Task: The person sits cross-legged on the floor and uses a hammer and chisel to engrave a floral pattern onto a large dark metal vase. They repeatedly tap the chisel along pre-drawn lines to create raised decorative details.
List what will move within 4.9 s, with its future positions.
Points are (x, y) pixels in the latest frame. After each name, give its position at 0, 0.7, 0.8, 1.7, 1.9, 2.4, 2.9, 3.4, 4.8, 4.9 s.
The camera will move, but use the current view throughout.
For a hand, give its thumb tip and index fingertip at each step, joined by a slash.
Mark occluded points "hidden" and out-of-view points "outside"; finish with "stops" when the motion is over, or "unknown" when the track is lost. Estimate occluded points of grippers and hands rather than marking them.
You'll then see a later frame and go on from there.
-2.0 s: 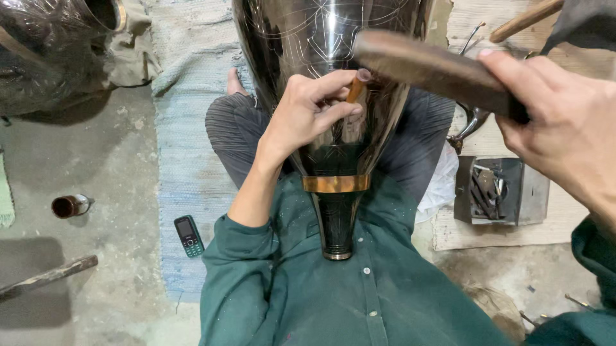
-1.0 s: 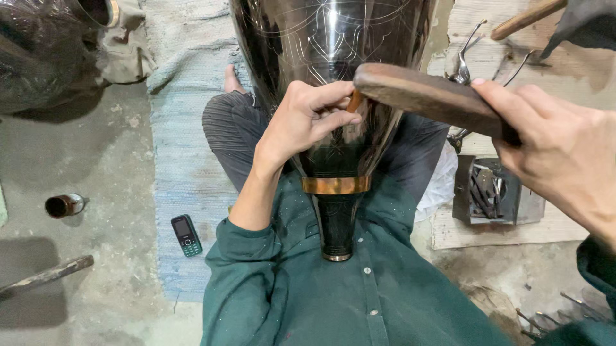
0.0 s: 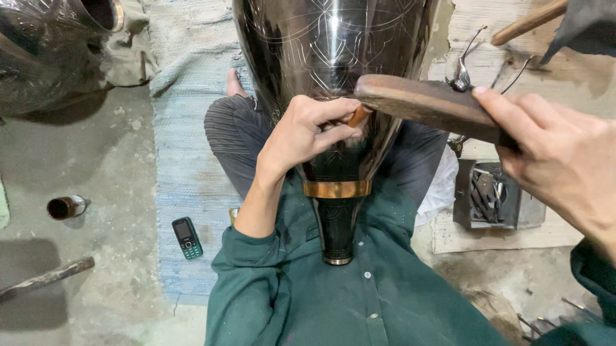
orange-handled chisel: (358, 116) (319, 79) (318, 79) (315, 82) (314, 82) (353, 70) (388, 81) (386, 73) (317, 77) (319, 84)
flat wooden mallet stick: (445, 110) (445, 68) (443, 55) (393, 63) (428, 42) (457, 55) (518, 97) (448, 120) (394, 14) (396, 42)
left hand: (358, 128)/(367, 104) (335, 86)/(312, 56) (335, 87)/(311, 58) (329, 94)/(311, 86) (334, 86)/(314, 72) (361, 88)/(355, 48) (379, 104)/(401, 69) (378, 94)/(395, 61) (332, 83)/(312, 62) (333, 83)/(317, 74)
right hand: (501, 135)/(482, 90) (491, 106)/(476, 51) (498, 85)/(474, 35) (476, 49)/(420, 20) (492, 34)/(447, 3) (512, 74)/(497, 18) (480, 134)/(514, 107) (449, 150)/(465, 118) (473, 22)/outside (479, 21)/outside

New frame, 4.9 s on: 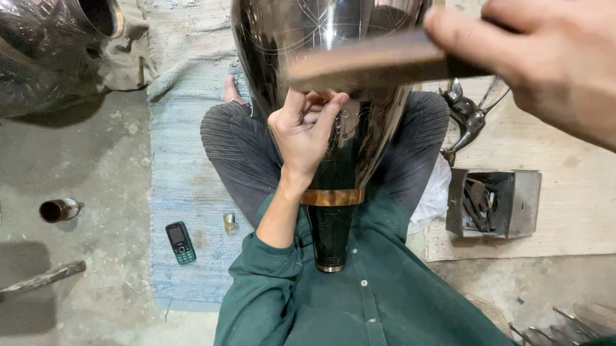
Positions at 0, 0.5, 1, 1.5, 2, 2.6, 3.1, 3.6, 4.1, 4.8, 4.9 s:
orange-handled chisel: (325, 94) (318, 105) (339, 87) (374, 86) (375, 93) (339, 91) (342, 96) (323, 115) (336, 107) (356, 95) (358, 95)
flat wooden mallet stick: (404, 58) (414, 48) (433, 44) (510, 66) (466, 102) (465, 88) (466, 51) (394, 88) (403, 111) (480, 78) (506, 73)
left hand: (339, 94)/(324, 85) (338, 104)/(314, 94) (352, 100)/(340, 69) (372, 107)/(376, 77) (376, 112)/(378, 84) (352, 105)/(342, 66) (351, 110)/(342, 80) (338, 113)/(321, 114) (334, 124)/(322, 110) (360, 113)/(364, 71) (361, 113)/(364, 73)
right hand: (484, 41)/(434, 17) (483, 38)/(443, 17) (503, 68)/(478, 22) (506, 110)/(524, 62) (507, 130)/(503, 89) (507, 123)/(499, 79) (502, 83)/(492, 41) (490, 80)/(434, 46) (487, 95)/(438, 68) (496, 118)/(508, 78) (505, 121)/(520, 77)

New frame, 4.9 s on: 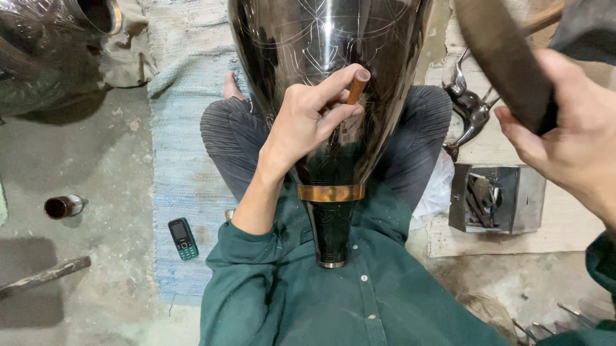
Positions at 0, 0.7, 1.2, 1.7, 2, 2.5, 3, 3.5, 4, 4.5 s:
orange-handled chisel: (355, 90) (327, 113) (309, 128) (323, 115) (333, 107) (378, 99) (352, 83) (367, 89) (349, 99) (350, 103)
flat wooden mallet stick: (508, 65) (405, 98) (414, 80) (390, 96) (408, 77) (511, 84) (446, 108) (499, 63) (450, 100) (442, 80)
left hand: (359, 108)/(362, 68) (334, 117)/(318, 102) (330, 122)/(311, 122) (334, 117)/(320, 113) (345, 110)/(333, 107) (374, 121)/(389, 85) (361, 101)/(359, 57) (368, 108)/(375, 66) (356, 116)/(354, 80) (354, 119)/(352, 87)
right hand: (507, 115)/(523, 69) (506, 95)/(447, 62) (487, 75)/(440, 44) (487, 93)/(425, 52) (508, 91)/(464, 41) (486, 129)/(518, 85) (474, 146)/(472, 104) (496, 108)/(512, 62) (488, 131)/(474, 86) (498, 118)/(485, 67)

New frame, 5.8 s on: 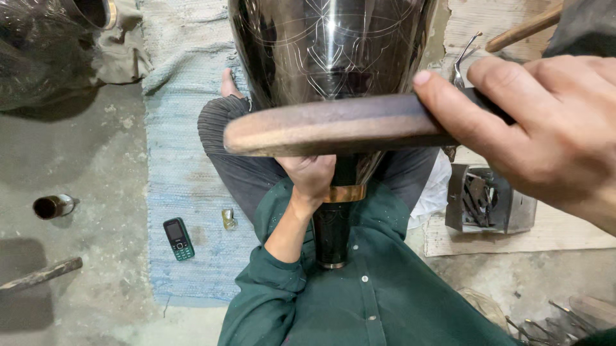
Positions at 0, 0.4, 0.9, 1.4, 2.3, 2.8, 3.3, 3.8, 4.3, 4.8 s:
orange-handled chisel: hidden (342, 109) (385, 110) (360, 95) (363, 107) (379, 111) (379, 116) (376, 126) (377, 127) (296, 108)
flat wooden mallet stick: hidden (443, 91) (495, 134) (454, 128) (462, 114) (501, 106) (469, 119) (456, 133) (492, 136) (504, 133)
left hand: (331, 132)/(323, 124) (351, 116)/(343, 97) (379, 128)/(398, 98) (370, 113)/(371, 71) (365, 125)/(371, 89) (373, 130)/(391, 94) (375, 134)/(395, 97) (372, 142)/(389, 110) (370, 144)/(389, 106) (316, 109)/(303, 87)
right hand: (473, 112)/(432, 80) (511, 112)/(483, 67) (484, 159)/(507, 126) (471, 159)/(468, 116) (481, 151)/(479, 111) (483, 132)/(509, 99) (497, 148)/(498, 116) (487, 161)/(483, 129) (478, 156)/(499, 127) (462, 159)/(489, 145)

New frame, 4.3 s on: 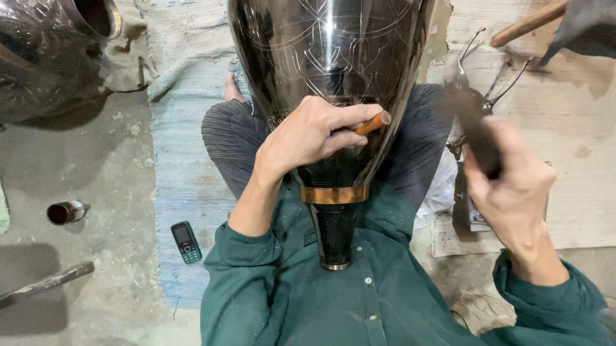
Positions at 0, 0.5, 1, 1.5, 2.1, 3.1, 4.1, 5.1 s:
large dark metal vase with brass band: (332, 86) (332, 86) (332, 86) (338, 80) (333, 76) (333, 77) (345, 81) (345, 81)
orange-handled chisel: (371, 125) (288, 108) (229, 90) (238, 68) (237, 83) (253, 97) (397, 79) (408, 92)
flat wooden mallet stick: (476, 133) (495, 129) (399, 207) (395, 212) (395, 212) (395, 212) (469, 152) (539, 114)
left hand: (364, 142)/(381, 104) (308, 109)/(294, 88) (239, 84)/(238, 82) (240, 70)/(240, 53) (238, 91)/(233, 74) (252, 91)/(261, 83) (388, 104)/(413, 53) (393, 112)/(426, 77)
right hand: (476, 151)/(496, 121) (461, 155)/(488, 140) (399, 168)/(415, 151) (436, 63)/(405, 48) (418, 73)/(428, 45) (393, 147)/(394, 122) (443, 181)/(437, 170) (462, 151)/(484, 139)

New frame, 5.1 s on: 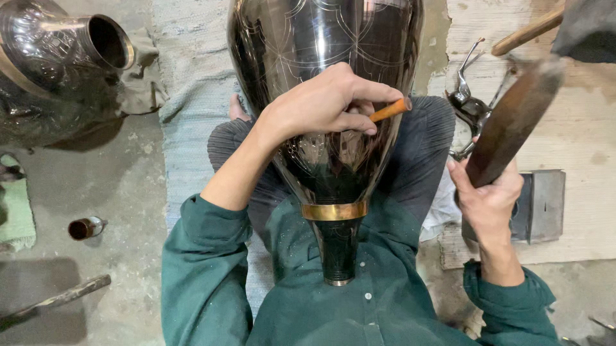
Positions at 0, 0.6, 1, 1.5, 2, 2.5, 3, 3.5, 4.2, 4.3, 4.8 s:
orange-handled chisel: (387, 111) (384, 114) (384, 115) (386, 135) (384, 110) (384, 112) (343, 97) (327, 105) (342, 100) (360, 96) (387, 106)
flat wooden mallet stick: (508, 130) (491, 152) (490, 154) (445, 163) (452, 150) (486, 122) (438, 55) (415, 73) (467, 62) (443, 92) (479, 119)
left hand: (375, 131)/(403, 97) (373, 133)/(401, 101) (373, 134)/(401, 101) (369, 148)/(407, 127) (373, 128)/(401, 93) (376, 128)/(402, 93) (351, 115)/(341, 82) (341, 111)/(320, 87) (353, 115)/(345, 84) (365, 115)/(364, 78) (379, 124)/(401, 87)
right hand: (452, 164)/(473, 151) (439, 171)/(459, 162) (440, 172)/(464, 159) (442, 174)/(458, 165) (437, 172)/(455, 157) (471, 149)/(489, 132) (492, 101)/(484, 59) (503, 86)/(477, 46) (504, 101)/(511, 69) (498, 122)/(498, 90) (466, 145)/(487, 141)

